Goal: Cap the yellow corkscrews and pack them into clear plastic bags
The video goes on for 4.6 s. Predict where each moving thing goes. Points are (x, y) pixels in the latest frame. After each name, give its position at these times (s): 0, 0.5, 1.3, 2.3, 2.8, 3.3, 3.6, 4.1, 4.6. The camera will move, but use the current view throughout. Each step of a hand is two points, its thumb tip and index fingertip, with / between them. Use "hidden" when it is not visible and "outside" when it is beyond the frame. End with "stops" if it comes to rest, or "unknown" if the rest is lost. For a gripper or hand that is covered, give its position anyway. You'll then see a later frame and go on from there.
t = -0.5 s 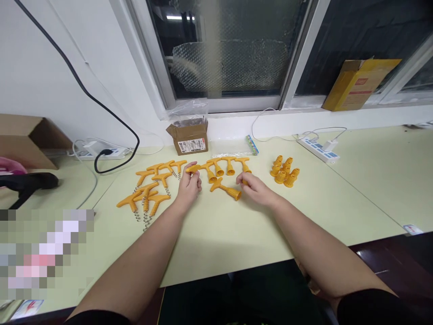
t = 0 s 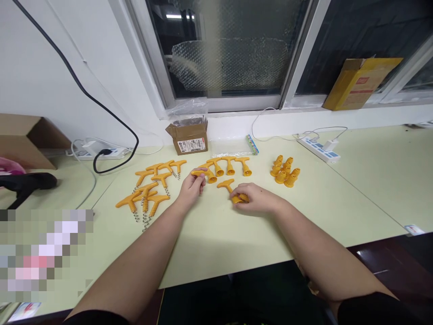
capped yellow corkscrew: (230, 190) (242, 183) stops
yellow T-handle corkscrew: (200, 174) (204, 176) (212, 180) (216, 187) (220, 194) (214, 188) (226, 180) (230, 181) (231, 179)
yellow corkscrew cap: (242, 197) (253, 177) (246, 177) (238, 185) (242, 197) (236, 187) (237, 188) (228, 196) (229, 193)
yellow T-handle corkscrew: (179, 165) (179, 165) (179, 165) (179, 165) (179, 165) (179, 165) (179, 165) (184, 167) (192, 178)
right hand: (238, 204)/(231, 200) (250, 185)/(250, 171) (243, 183)/(242, 175) (235, 191)/(235, 184) (233, 188)/(236, 201) (243, 187)/(237, 181) (237, 195)/(232, 186) (233, 202)/(226, 194) (233, 197)/(227, 191)

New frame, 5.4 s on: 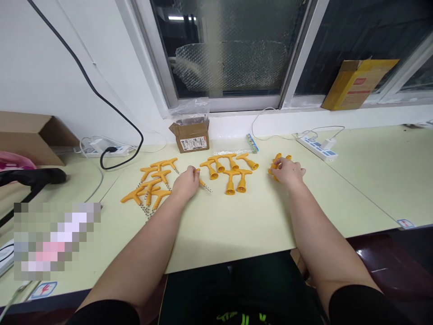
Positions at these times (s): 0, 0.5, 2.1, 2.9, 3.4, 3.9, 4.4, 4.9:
yellow T-handle corkscrew: (200, 180) (206, 178) (212, 181) (221, 190) (221, 173) (232, 165) (241, 160) (237, 158)
yellow corkscrew cap: (276, 164) (256, 164) (238, 179) (243, 193) (243, 180) (249, 172) (253, 165) (244, 165)
yellow T-handle corkscrew: (170, 163) (170, 163) (170, 163) (170, 163) (170, 163) (170, 163) (174, 167) (202, 177)
yellow T-handle corkscrew: (161, 175) (161, 175) (161, 175) (161, 175) (161, 175) (162, 175) (162, 175) (179, 177)
left hand: (198, 172)/(197, 173) (208, 169)/(209, 172) (212, 171)/(208, 174) (234, 198)/(221, 193) (226, 189)/(216, 174) (189, 176)/(184, 171) (186, 174)/(183, 177) (198, 180)/(203, 176)
right hand: (273, 171)/(274, 166) (260, 166)/(261, 167) (236, 184)/(236, 177) (234, 185)/(237, 196) (241, 174)/(240, 178) unknown

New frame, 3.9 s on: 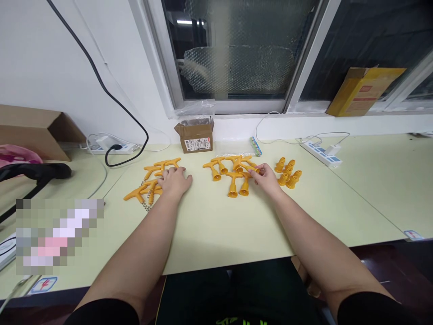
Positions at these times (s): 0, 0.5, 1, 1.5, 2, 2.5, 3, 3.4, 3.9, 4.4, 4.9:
yellow T-handle corkscrew: (236, 167) (244, 162) (241, 159) (241, 159) (241, 159) (241, 159) hidden hidden hidden hidden hidden
yellow T-handle corkscrew: (174, 162) (178, 166) (206, 178) (204, 183) (200, 181) (210, 169) (214, 179) (208, 176) (215, 182) (218, 185) (222, 191)
yellow corkscrew cap: hidden hidden (288, 177) (283, 176) (289, 177) (288, 180) (264, 167) (247, 169) (240, 178) (240, 183) (242, 189)
yellow T-handle corkscrew: (165, 174) (166, 174) (182, 177) stops
left hand: (192, 176)/(187, 171) (189, 174)/(186, 177) (201, 180)/(206, 177) (199, 182)/(204, 182) (198, 182)/(199, 182) (211, 172)/(213, 168) (220, 179)/(220, 174) (219, 176)/(216, 178) (225, 183)/(222, 185) (232, 187)/(226, 186) (234, 194)/(234, 187)

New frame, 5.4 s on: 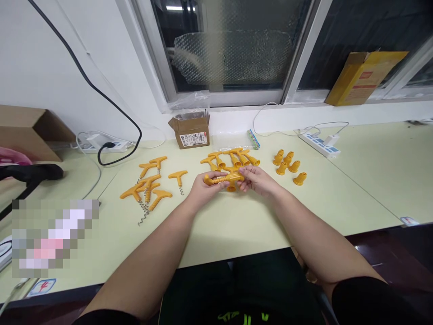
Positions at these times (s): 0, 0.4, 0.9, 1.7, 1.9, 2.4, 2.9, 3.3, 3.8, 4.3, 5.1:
yellow T-handle corkscrew: (214, 181) (216, 183) (217, 183) (236, 165) (240, 162) hidden hidden hidden hidden hidden hidden
yellow corkscrew cap: (235, 178) (237, 180) (239, 178) (246, 167) (252, 163) (244, 161) (244, 161) (244, 161) hidden hidden hidden
yellow T-handle corkscrew: (179, 176) (179, 176) (179, 176) (182, 175) (183, 176) (191, 168) (198, 172) (198, 173) (203, 173) (209, 178) (214, 180)
yellow corkscrew cap: hidden hidden hidden (281, 169) (281, 169) (279, 169) (269, 174) (267, 170) (243, 173) (236, 176) (238, 180)
left hand: (230, 184)/(227, 177) (231, 186)/(228, 181) (230, 185)/(227, 179) (186, 179)/(180, 173) (185, 179)/(183, 172) (193, 163)/(192, 160) (199, 163)/(198, 170) (199, 163)/(197, 168) (214, 170)/(203, 172) (221, 174)/(208, 175) (230, 184)/(218, 180)
right hand: (237, 170)/(238, 177) (236, 170)/(238, 183) (237, 170)/(238, 179) (236, 173)/(243, 163) (245, 166)/(249, 161) (280, 166)/(278, 163) (269, 172)/(268, 168) (264, 174)/(267, 169) (244, 180)/(237, 169) (237, 180)/(236, 173) (232, 181)/(233, 180)

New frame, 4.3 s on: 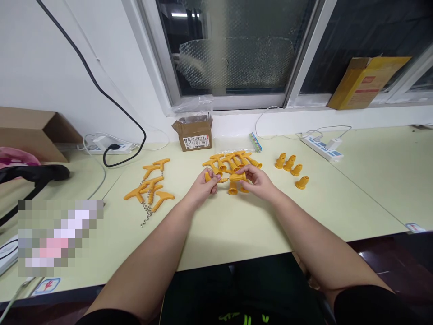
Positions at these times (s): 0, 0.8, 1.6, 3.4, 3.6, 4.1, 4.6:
yellow T-handle corkscrew: (212, 180) (216, 182) (214, 181) (246, 159) (244, 160) (247, 158) (247, 158)
yellow corkscrew cap: (238, 178) (240, 182) (233, 176) (260, 165) stops
yellow T-handle corkscrew: (153, 181) (153, 181) (153, 181) hidden (160, 171) (197, 172) (205, 178)
left hand: (223, 176)/(211, 177) (232, 186)/(220, 182) (230, 182)/(221, 181) unknown
right hand: (239, 182)/(239, 175) (234, 183)/(235, 182) (238, 177)/(237, 173) (252, 169)/(256, 162) (252, 171)/(255, 161) (271, 164)/(274, 159) (269, 169)/(270, 160)

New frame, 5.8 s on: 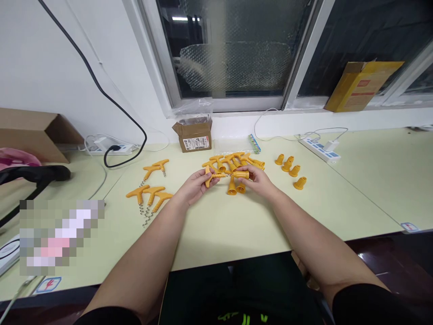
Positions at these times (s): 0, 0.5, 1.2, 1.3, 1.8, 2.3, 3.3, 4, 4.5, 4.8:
yellow T-handle corkscrew: (212, 177) (217, 184) (216, 183) (215, 181) (213, 181) (212, 179) (215, 183) (233, 156) (236, 162) (236, 162)
yellow corkscrew cap: (242, 174) (238, 181) (240, 180) (238, 180) (235, 180) (234, 179) (235, 185) (241, 170) (245, 169) (246, 170)
yellow T-handle corkscrew: (161, 163) (161, 163) (161, 163) (161, 163) (161, 163) (161, 163) (161, 163) (161, 163) (173, 168) (185, 170)
left hand: (213, 174)/(214, 173) (227, 182)/(222, 180) (231, 186)/(215, 182) (229, 184)/(213, 180) (227, 186)/(212, 180) (226, 181)/(210, 178) (228, 186)/(213, 181) (173, 174)/(169, 169) (179, 180)/(176, 175) (186, 179)/(183, 171)
right hand: (237, 179)/(236, 172) (233, 187)/(231, 179) (231, 183)/(232, 179) (232, 186)/(233, 174) (236, 180)/(237, 182) (236, 183)/(234, 176) (234, 177)/(236, 184) (236, 175)/(242, 173) (238, 171)/(246, 168) (240, 174)/(248, 167)

